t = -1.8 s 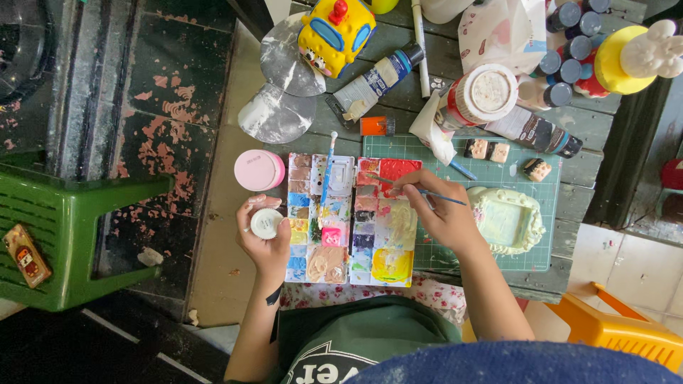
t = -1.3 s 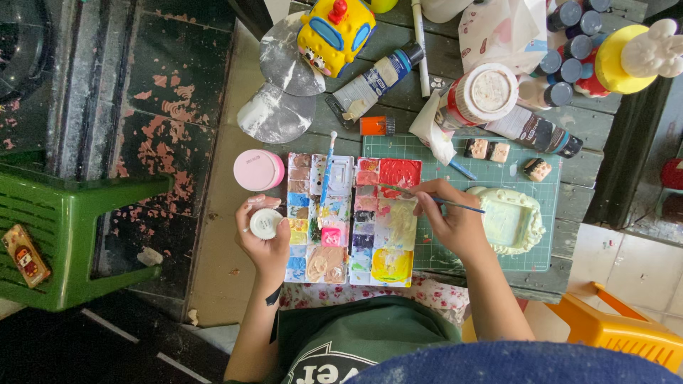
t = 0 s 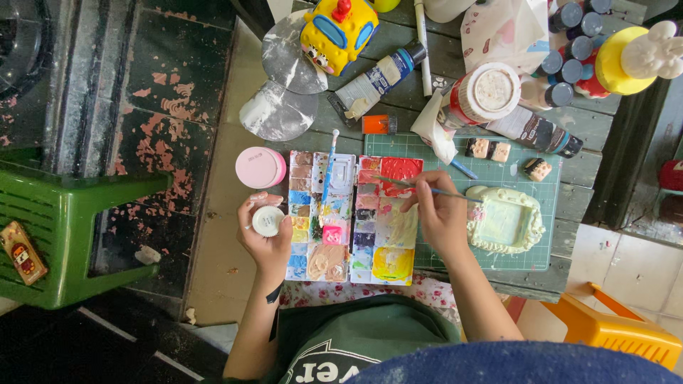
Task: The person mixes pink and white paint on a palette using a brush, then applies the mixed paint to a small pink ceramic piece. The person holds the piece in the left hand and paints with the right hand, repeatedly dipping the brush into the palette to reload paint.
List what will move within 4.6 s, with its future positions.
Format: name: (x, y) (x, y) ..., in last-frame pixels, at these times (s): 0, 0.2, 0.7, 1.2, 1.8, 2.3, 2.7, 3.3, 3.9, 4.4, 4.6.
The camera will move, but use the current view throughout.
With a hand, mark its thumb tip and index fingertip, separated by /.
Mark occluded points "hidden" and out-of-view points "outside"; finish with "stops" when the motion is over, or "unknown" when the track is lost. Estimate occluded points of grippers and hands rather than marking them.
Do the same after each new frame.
thin blue-handled paintbrush: (429, 190) (412, 211) (428, 220) (419, 205) (420, 222) (434, 198) (470, 236) (466, 254) (474, 207) (433, 192) (433, 198)
right hand: (419, 183)/(415, 183) (403, 208)/(405, 200) (419, 215)/(419, 207) (410, 202)/(411, 195) (411, 216)/(413, 210) (430, 192)/(419, 199) (468, 229)/(461, 225) (451, 245)/(447, 241) (465, 198)/(455, 202) (423, 186)/(420, 185) (421, 191)/(417, 188)

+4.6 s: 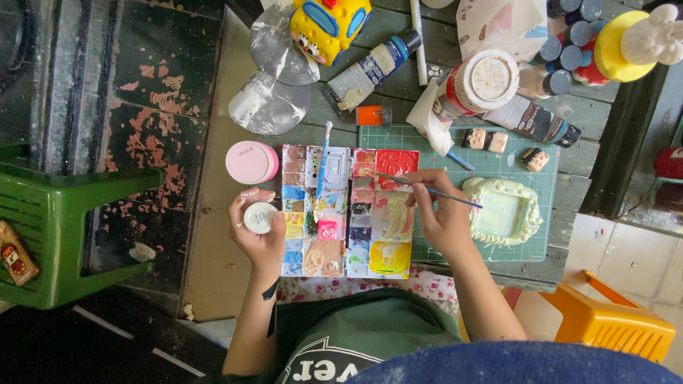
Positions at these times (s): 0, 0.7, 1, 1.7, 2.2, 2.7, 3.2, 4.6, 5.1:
thin blue-handled paintbrush: (429, 190) (416, 182) (419, 176) (413, 173) (423, 170) (430, 164) (421, 190) (416, 181) (421, 173)
right hand: (417, 183)/(413, 180) (405, 178)/(401, 173) (405, 172)/(404, 168) (402, 173)/(401, 169) (411, 164)/(408, 181) (421, 157)/(413, 163) (409, 186)/(406, 177) (406, 177)/(404, 173) (408, 167)/(406, 175)

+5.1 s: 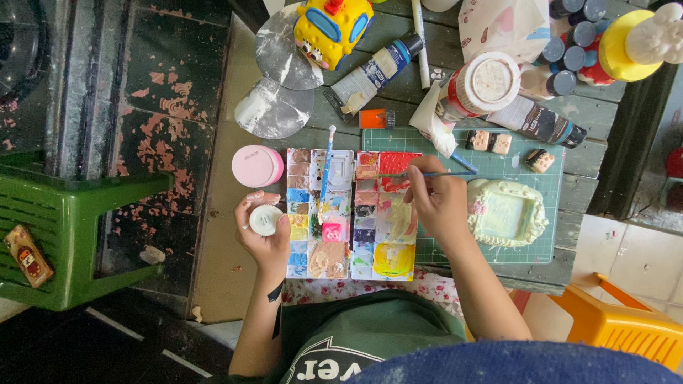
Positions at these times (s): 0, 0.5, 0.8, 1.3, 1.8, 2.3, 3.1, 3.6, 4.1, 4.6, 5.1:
thin blue-handled paintbrush: (425, 175) (428, 173) (420, 180) (417, 184) (414, 171) (425, 171) (421, 176) (419, 184) (411, 182) (408, 183) (413, 188)
right hand: (412, 169)/(410, 177) (418, 164)/(414, 171) (407, 178)/(403, 176) (404, 179)/(401, 173) (403, 172)/(403, 166) (411, 164)/(408, 167) (408, 172)/(406, 171) (405, 176)/(401, 173) (400, 177)/(396, 172) (399, 178)/(397, 172) (402, 182)/(399, 177)

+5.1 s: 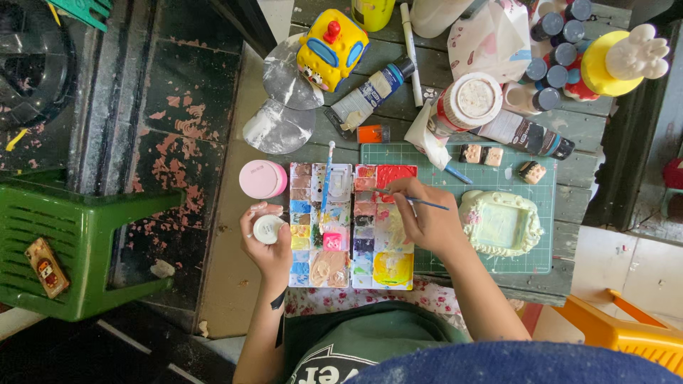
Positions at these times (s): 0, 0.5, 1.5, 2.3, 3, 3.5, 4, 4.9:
thin blue-handled paintbrush: (411, 199) (414, 194) (421, 184) (413, 198) (415, 196) (417, 195) (422, 195) (438, 184)
left hand: (286, 223)/(260, 205) (284, 222)/(258, 205) (285, 223)/(258, 205) (287, 223)/(261, 205) (285, 223)/(257, 205) (285, 223)/(258, 205) (284, 224)/(259, 205) (253, 248)/(235, 218)
right hand: (400, 194)/(397, 189) (398, 194)/(394, 189) (408, 178)/(404, 183) (402, 199)/(401, 193) (404, 195)/(405, 190) (398, 194)/(401, 188) (411, 194)/(410, 189) (431, 181)/(430, 180)

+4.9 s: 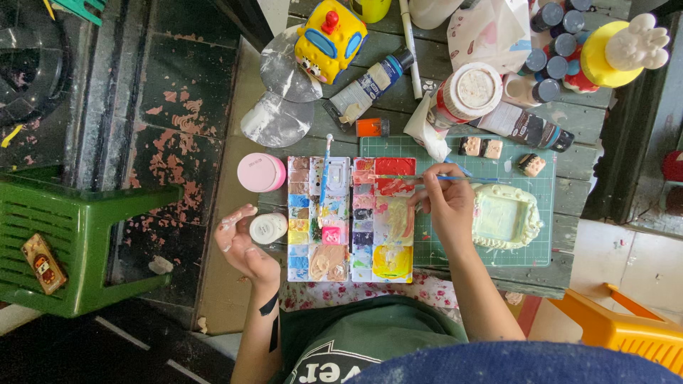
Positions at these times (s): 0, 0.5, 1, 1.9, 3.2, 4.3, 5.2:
thin blue-handled paintbrush: (438, 178) (424, 194) (391, 226) (400, 221) (447, 212) (500, 265) (501, 274)
small pink ceramic piece: (331, 235) (331, 235) (331, 235) (336, 233) (332, 233) (396, 299) (408, 309)
left hand: (252, 242)/(234, 212) (327, 243)/(315, 237) (339, 242)/(332, 228) (341, 246)/(333, 231) (329, 245)/(327, 222) (387, 308)/(389, 266) (396, 315)/(397, 276)
right hand: (430, 175)/(429, 174) (413, 191)/(419, 187) (392, 230)/(379, 210) (390, 214)/(393, 210) (445, 207)/(439, 207) (490, 262)/(481, 260) (485, 271)/(478, 272)

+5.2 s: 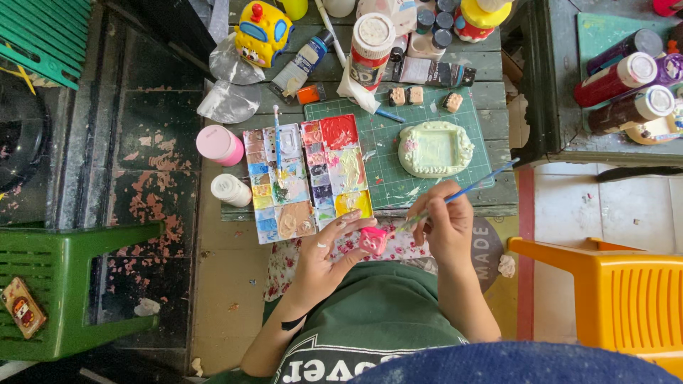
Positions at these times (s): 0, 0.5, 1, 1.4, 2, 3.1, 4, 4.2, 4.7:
thin blue-handled paintbrush: (452, 197) (462, 212) (482, 191) (446, 214) (455, 233) (456, 224) (453, 237) (447, 253) (449, 253)
small pink ceramic piece: (372, 240) (373, 239) (370, 233) (359, 225) (355, 229) (359, 235) (357, 230) stops
left hand: (365, 252)/(357, 212) (369, 253)/(352, 211) (362, 249)/(351, 213) (358, 241)/(339, 208) (355, 245)/(333, 213) (363, 252)/(340, 216) (351, 244)/(323, 198) (351, 246)/(321, 200) (354, 247)/(325, 210)
right hand: (439, 199)/(434, 202) (441, 210)/(436, 213) (464, 188)/(457, 190) (432, 211)/(430, 210) (435, 227)/(426, 227) (429, 219)/(422, 222) (438, 233)/(431, 227) (422, 245)/(416, 240) (425, 246)/(418, 242)

